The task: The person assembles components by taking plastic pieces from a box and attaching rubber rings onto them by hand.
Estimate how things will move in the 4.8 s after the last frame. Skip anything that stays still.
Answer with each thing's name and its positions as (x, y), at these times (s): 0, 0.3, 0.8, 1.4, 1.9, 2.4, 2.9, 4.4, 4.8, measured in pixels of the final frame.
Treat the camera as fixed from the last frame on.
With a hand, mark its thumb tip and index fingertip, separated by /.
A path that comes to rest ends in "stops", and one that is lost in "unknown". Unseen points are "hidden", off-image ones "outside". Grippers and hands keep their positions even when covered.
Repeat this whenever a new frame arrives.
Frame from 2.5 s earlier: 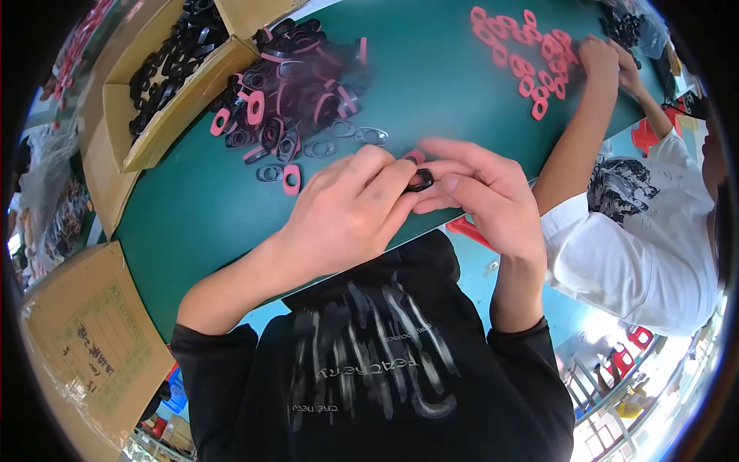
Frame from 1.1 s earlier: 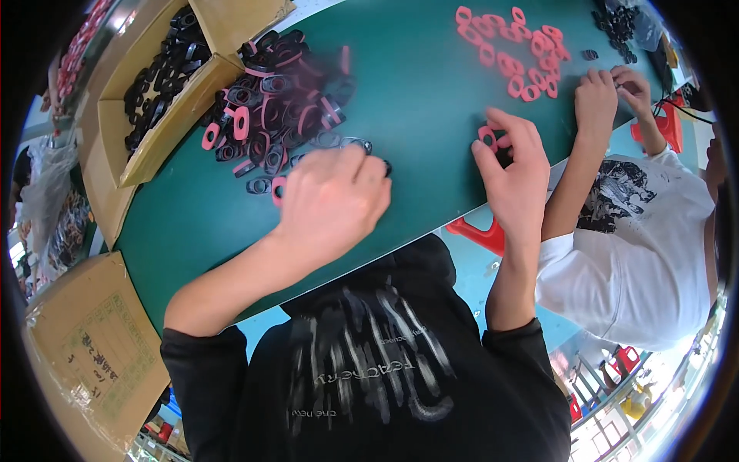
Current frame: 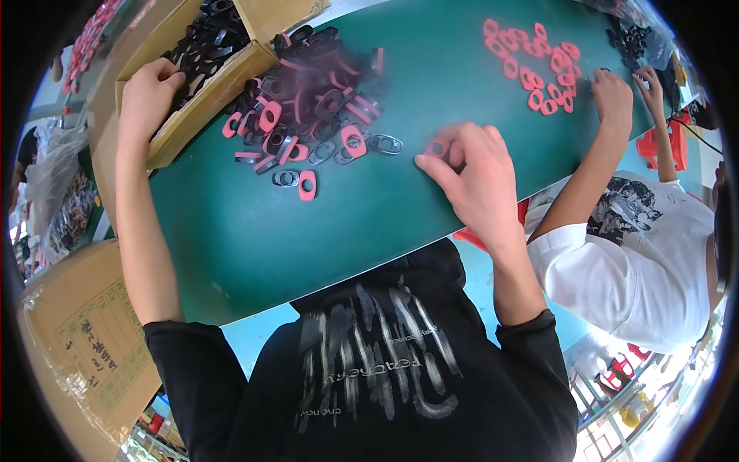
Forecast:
pink rubber ring: (436, 150) (453, 169) (430, 172) (427, 176) (427, 177) hidden hidden hidden hidden
black oval plastic piece: hidden hidden (362, 203) (371, 195) (399, 195) (435, 180) hidden (425, 174) (420, 177)
left hand: (181, 73)/(171, 77) (234, 125)/(216, 131) (348, 207)/(330, 195) (363, 214)/(361, 202) (383, 209)/(401, 181) (405, 190)/(422, 174) (405, 184)/(424, 169) stops
right hand: (430, 169)/(433, 137) (439, 178)/(444, 158) (433, 183)/(439, 165) (431, 187)/(438, 169) (442, 186)/(441, 163) (503, 111)/(506, 92) (462, 60)/(463, 48) (468, 139)/(472, 129) (461, 145)/(469, 124)

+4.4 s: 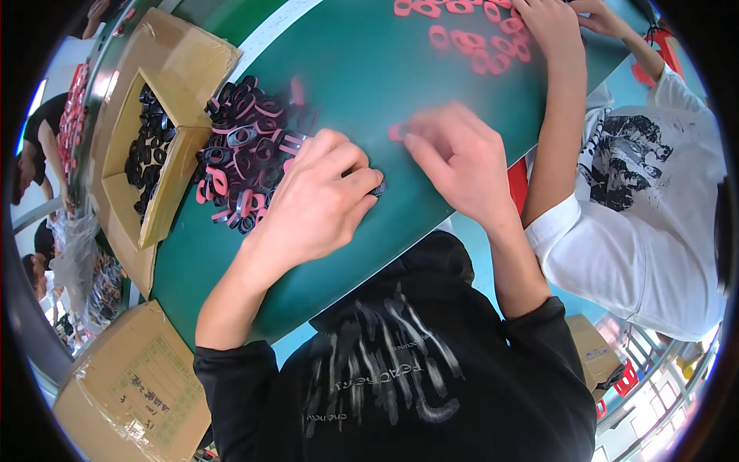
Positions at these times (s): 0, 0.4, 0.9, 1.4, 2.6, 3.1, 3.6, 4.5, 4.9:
black oval plastic piece: (379, 188) (376, 191) (352, 210) (363, 217) (268, 176) hidden hidden hidden hidden
pink rubber ring: (398, 133) (394, 135) (395, 135) (395, 135) (385, 132) (359, 158) (365, 156) hidden hidden
black oval plastic piece: hidden hidden hidden hidden hidden hidden hidden (352, 203) (377, 199)
left hand: (365, 199)/(374, 180) (366, 201)/(373, 182) (351, 224)/(344, 193) (358, 224)/(350, 198) (267, 188)/(262, 169) (162, 143)/(152, 132) (158, 148)/(155, 143) (361, 223)/(338, 225) (375, 223)/(358, 215)
right hand: (412, 137)/(412, 125) (410, 144)/(408, 120) (387, 188)/(379, 188) (373, 201)/(366, 213) (385, 158)/(387, 126) (363, 164)/(360, 148) (364, 161)/(364, 144) (389, 171)/(378, 150) (392, 166)/(379, 149)

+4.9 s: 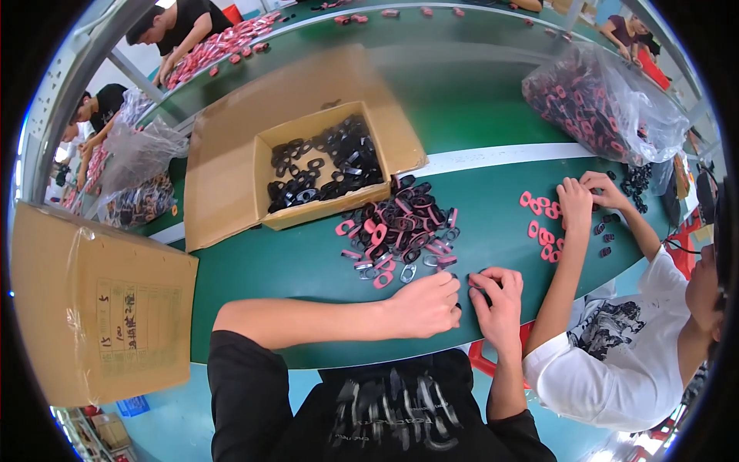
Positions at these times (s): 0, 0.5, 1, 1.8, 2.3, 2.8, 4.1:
pink rubber ring: hidden (476, 283) (474, 290) (473, 288) (473, 300) (467, 303) hidden
black oval plastic piece: (457, 307) (462, 303) (453, 299) (437, 315) (431, 308) (450, 306) hidden
left hand: (447, 322)/(439, 312) (444, 323)/(433, 303) (441, 309)/(457, 300) (431, 317)/(447, 305) (427, 324)/(442, 311) (439, 312)/(453, 297) (453, 313)/(462, 306)
right hand: (474, 292)/(474, 279) (472, 289)/(472, 279) (474, 297)/(473, 287) (470, 297)/(471, 288) (468, 310)/(479, 293) (459, 315)/(473, 292) (496, 279)/(514, 260)

